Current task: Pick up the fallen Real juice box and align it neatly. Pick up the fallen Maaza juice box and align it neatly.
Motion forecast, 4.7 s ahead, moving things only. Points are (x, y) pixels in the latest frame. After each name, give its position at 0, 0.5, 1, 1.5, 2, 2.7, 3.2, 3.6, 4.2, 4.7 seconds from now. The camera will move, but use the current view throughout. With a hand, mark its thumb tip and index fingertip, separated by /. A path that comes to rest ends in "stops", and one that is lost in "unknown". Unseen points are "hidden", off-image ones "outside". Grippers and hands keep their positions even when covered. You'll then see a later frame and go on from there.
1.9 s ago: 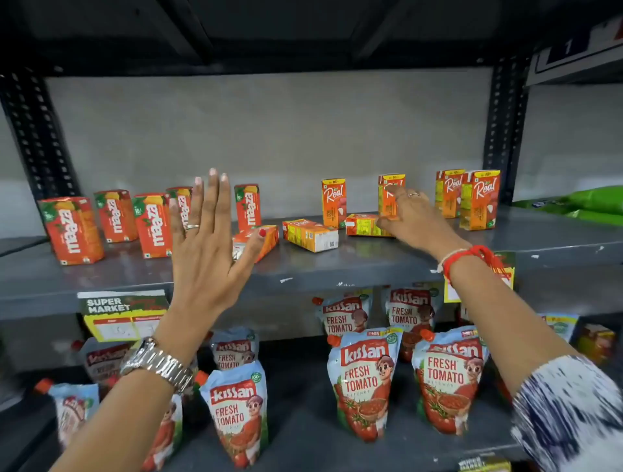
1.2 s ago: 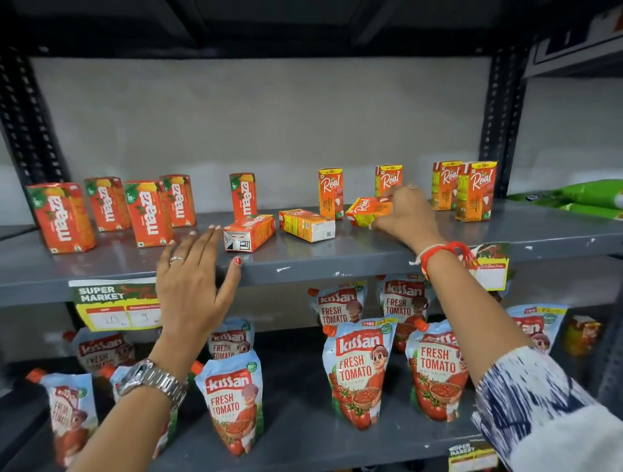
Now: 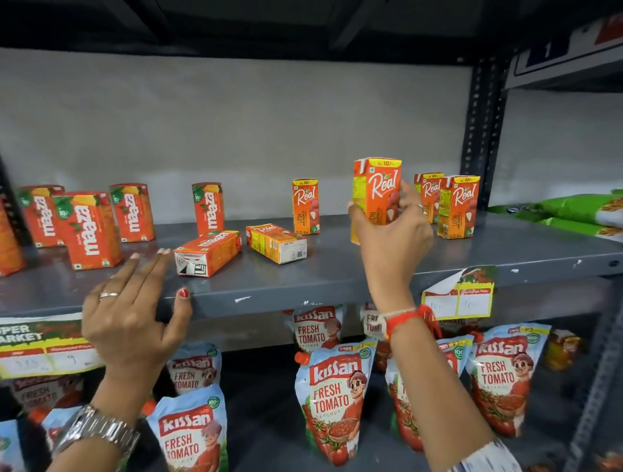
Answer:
orange Real juice box: (376, 198) (391, 210) stops
orange Real juice box: (275, 243) (275, 243) (275, 243) (267, 243) (284, 211) (318, 198) (315, 214) (312, 216) stops
red Maaza juice box: (207, 253) (207, 253) (207, 253) (207, 253) (207, 253) (207, 253) (207, 253) (207, 253) (209, 260) (186, 213)
left hand: (179, 279)/(163, 251) (179, 281)/(167, 257) (184, 282)/(169, 258) (186, 282)/(171, 255) (179, 283)/(163, 255) (180, 283)/(167, 254) (180, 282)/(168, 255) (164, 278)/(149, 250) (119, 285)/(111, 255) (114, 285)/(106, 256)
right hand: (351, 197)/(398, 179) (364, 213)/(401, 200) (361, 212)/(417, 180) (262, 254)/(292, 247) (268, 230)/(307, 209) (295, 206)/(341, 185) (287, 225)/(337, 194) (259, 199)/(298, 181) (179, 257)/(212, 245) (170, 239)/(215, 215)

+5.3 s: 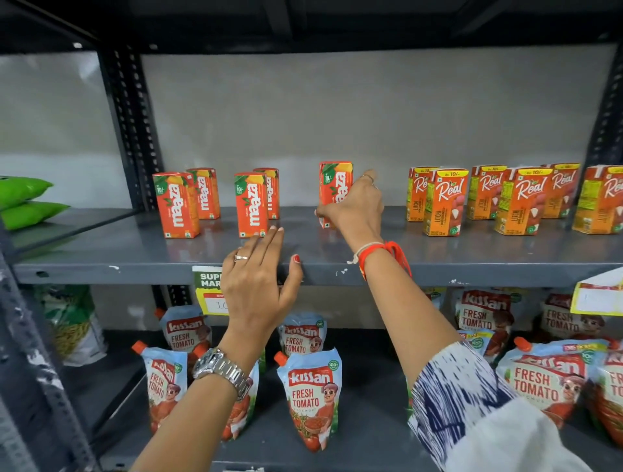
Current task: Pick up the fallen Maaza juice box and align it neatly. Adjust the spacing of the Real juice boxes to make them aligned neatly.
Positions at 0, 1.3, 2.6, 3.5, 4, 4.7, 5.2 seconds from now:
red Maaza juice box: (336, 193) (330, 202) (324, 203) stops
left hand: (293, 254)/(279, 231) (293, 180)/(325, 206) (409, 178)/(429, 201) (488, 160)/(507, 175) (501, 171)/(505, 202) (585, 167)/(605, 177) (598, 165)/(592, 200)
right hand: (317, 208)/(355, 181) (344, 202)/(337, 197) (461, 205)/(441, 199) (567, 185)/(561, 169) (539, 197)/(528, 195) outside outside/(616, 192)

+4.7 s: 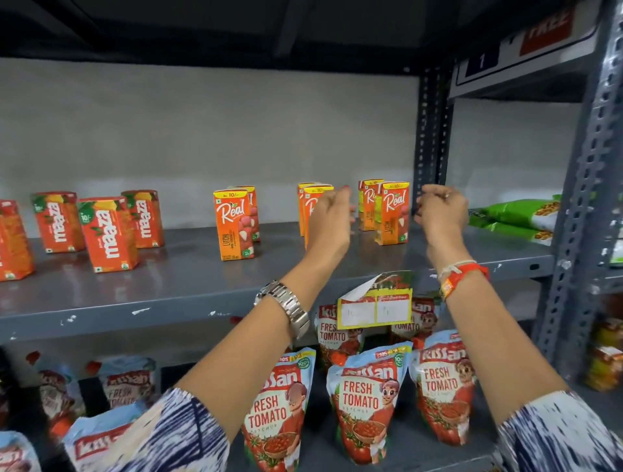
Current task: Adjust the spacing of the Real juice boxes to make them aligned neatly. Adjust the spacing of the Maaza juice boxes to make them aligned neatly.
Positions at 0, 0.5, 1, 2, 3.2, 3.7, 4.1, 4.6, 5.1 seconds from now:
orange Real juice box: (392, 212) (397, 208) (411, 208) (411, 208) hidden hidden hidden hidden hidden
left hand: (345, 185)/(358, 194) (370, 181)/(387, 212) (394, 180)/(400, 199) (47, 214)/(87, 244) outside outside outside outside outside
right hand: (427, 197)/(418, 186) (421, 212)/(406, 204) (448, 202)/(441, 187) (122, 229)/(121, 225) (10, 242)/outside outside outside outside outside

